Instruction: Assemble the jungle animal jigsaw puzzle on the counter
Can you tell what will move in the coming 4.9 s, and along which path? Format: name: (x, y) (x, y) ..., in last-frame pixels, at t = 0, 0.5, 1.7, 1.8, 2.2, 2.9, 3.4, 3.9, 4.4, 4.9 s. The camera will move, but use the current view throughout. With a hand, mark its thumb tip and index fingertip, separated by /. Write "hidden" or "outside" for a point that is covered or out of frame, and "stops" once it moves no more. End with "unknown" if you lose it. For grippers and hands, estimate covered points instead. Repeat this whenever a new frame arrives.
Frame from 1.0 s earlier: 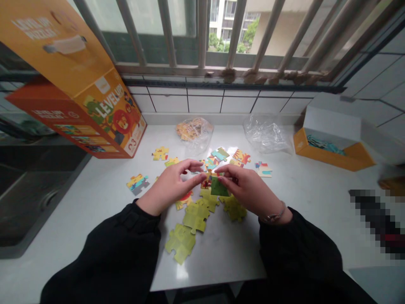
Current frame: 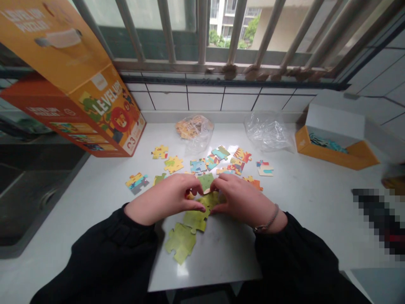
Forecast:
green crocodile puzzle piece: hidden hidden (144, 224) (137, 220) (129, 219) stops
orange tiger puzzle piece: hidden hidden (164, 224) (164, 223) (164, 223) (164, 223) (164, 223) (164, 223) (170, 217) (153, 214)
cream and green corner puzzle piece: hidden hidden hidden hidden hidden (185, 214) (191, 226) (108, 224) (104, 227) (104, 227)
purple and orange corner puzzle piece: hidden hidden hidden hidden (186, 248) (182, 225) (192, 224) (201, 222) (190, 235) (182, 227)
left hand: (205, 209)/(201, 198) (206, 246)/(209, 227) (137, 214)/(132, 221) (128, 213)/(123, 217) (190, 264)/(186, 234) (174, 230)/(176, 218) (185, 216)/(181, 212) (98, 220)/(95, 220) (175, 249)/(185, 235) (169, 242)/(176, 227)
right hand: (212, 210)/(214, 194) (229, 204)/(225, 203) (217, 193)/(221, 202) (212, 193)/(216, 202) (220, 230)/(217, 212) (218, 227)/(217, 213) (195, 240)/(192, 215) (196, 242)/(197, 213) (210, 239)/(212, 219) (219, 230)/(211, 225)

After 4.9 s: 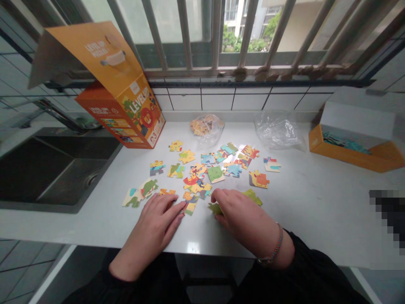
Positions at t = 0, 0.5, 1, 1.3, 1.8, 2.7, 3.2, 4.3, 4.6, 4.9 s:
red, yellow and blue patterned puzzle piece: (198, 171) (198, 171) (198, 171) (198, 171) (198, 171) (198, 171) (198, 171) (195, 165) stops
yellow, teal and grey puzzle piece: (216, 209) (225, 201) (225, 201) (225, 201) (226, 204) stops
blue elephant puzzle piece: hidden hidden (261, 190) (244, 177) (234, 182) stops
green, teal and cream puzzle piece: hidden hidden hidden (256, 177) (251, 178) (282, 187) stops
lime green puzzle piece: (252, 198) (245, 201) (251, 198) (254, 197) (254, 197) (256, 199) (260, 202) stops
yellow and dark blue puzzle piece: (202, 191) (206, 190) hidden hidden hidden hidden hidden (213, 194) stops
left hand: (179, 216)/(186, 205) (203, 209)/(207, 194) (214, 212)/(220, 199) (227, 215)/(232, 205) (225, 220)/(230, 207) (220, 210)/(226, 200) (221, 211)/(218, 192) (199, 168)/(196, 165) (197, 165)/(193, 161) (197, 168)/(193, 160)
right hand: (222, 211)/(215, 207) (245, 211)/(243, 192) (254, 196)/(258, 195) (244, 179)/(244, 180) (252, 175)/(254, 184) (269, 207)/(260, 204) (239, 179)/(244, 172) (218, 183)/(220, 183) (216, 202)/(216, 189) (218, 204)/(215, 191)

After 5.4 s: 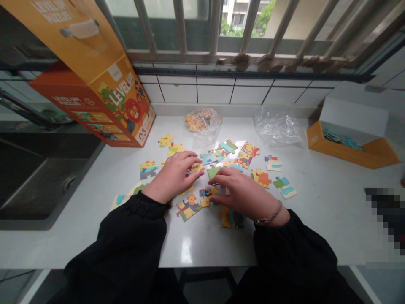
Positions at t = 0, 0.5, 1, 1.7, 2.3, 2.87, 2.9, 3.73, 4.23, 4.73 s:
green crocodile puzzle piece: (137, 188) (137, 188) (137, 188) (137, 188) (137, 188) (138, 187) (138, 186) (140, 174) stops
light blue puzzle piece: (207, 157) (193, 149) stops
left hand: (204, 171)/(203, 165) (199, 167)/(199, 159) (202, 171)/(203, 170) (224, 237)/(235, 227) (244, 273)/(245, 236) (136, 212)/(133, 191) (136, 211)/(133, 190) (138, 194)/(136, 182) (162, 209)/(155, 197) (163, 210)/(158, 192)
right hand: (213, 198)/(209, 188) (211, 198)/(206, 190) (257, 160)/(251, 159) (300, 167)/(298, 167) (298, 166)/(297, 169) stops

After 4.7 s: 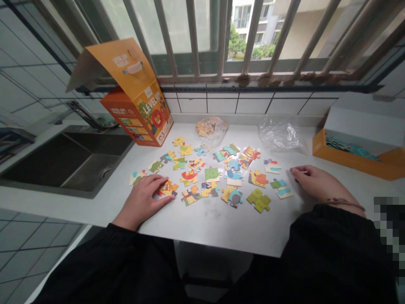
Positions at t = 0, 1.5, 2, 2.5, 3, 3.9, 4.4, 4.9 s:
orange tiger puzzle piece: (168, 188) (165, 184) (171, 187) (176, 192) (182, 197) stops
purple and orange corner puzzle piece: (191, 195) (191, 195) (191, 199) (179, 197) (168, 198) (163, 201) stops
left hand: (171, 194)/(169, 180) (164, 190)/(167, 180) (165, 195)/(170, 183) (167, 203)/(170, 186) (164, 205)/(166, 194) (158, 209)/(169, 199) (162, 206)/(168, 192) (162, 206)/(169, 193)

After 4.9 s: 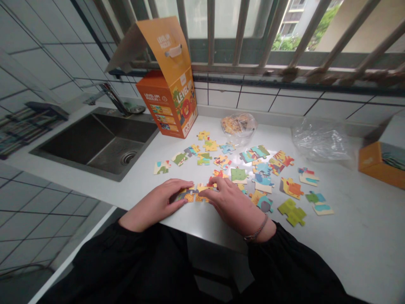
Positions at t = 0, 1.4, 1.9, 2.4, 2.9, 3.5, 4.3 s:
orange tiger puzzle piece: (202, 193) (212, 206) (212, 207) (215, 203) (214, 203) (216, 203) (229, 201)
purple and orange corner puzzle piece: (188, 194) (203, 205) (204, 205) (203, 196) (203, 197) (202, 197) (217, 197)
left hand: (187, 199)/(195, 187) (197, 213)/(209, 209) (197, 212)/(208, 210) (195, 208)/(207, 205) (196, 209)/(207, 206) (197, 208)/(202, 204) (199, 212)/(206, 208)
right hand: (212, 198)/(201, 195) (216, 218)/(208, 212) (217, 219)/(208, 210) (229, 210)/(228, 202) (235, 208)/(237, 201) (235, 208)/(239, 200) (221, 213)/(216, 207)

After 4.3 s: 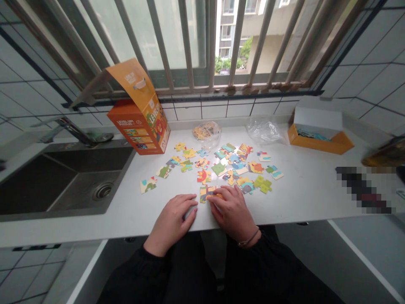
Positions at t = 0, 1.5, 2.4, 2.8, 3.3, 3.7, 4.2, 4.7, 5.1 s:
yellow, teal and grey puzzle piece: (246, 185) (246, 185) (246, 185) (246, 185) (246, 185) (246, 185) (246, 185) (245, 184) (245, 208)
right hand: (213, 204)/(207, 201) (220, 207)/(215, 208) (219, 207)/(214, 207) (218, 207)/(214, 207) (218, 207)/(213, 207) (218, 207)/(213, 207) (218, 207)/(213, 207) (236, 204)/(237, 190) (245, 232)/(237, 217)

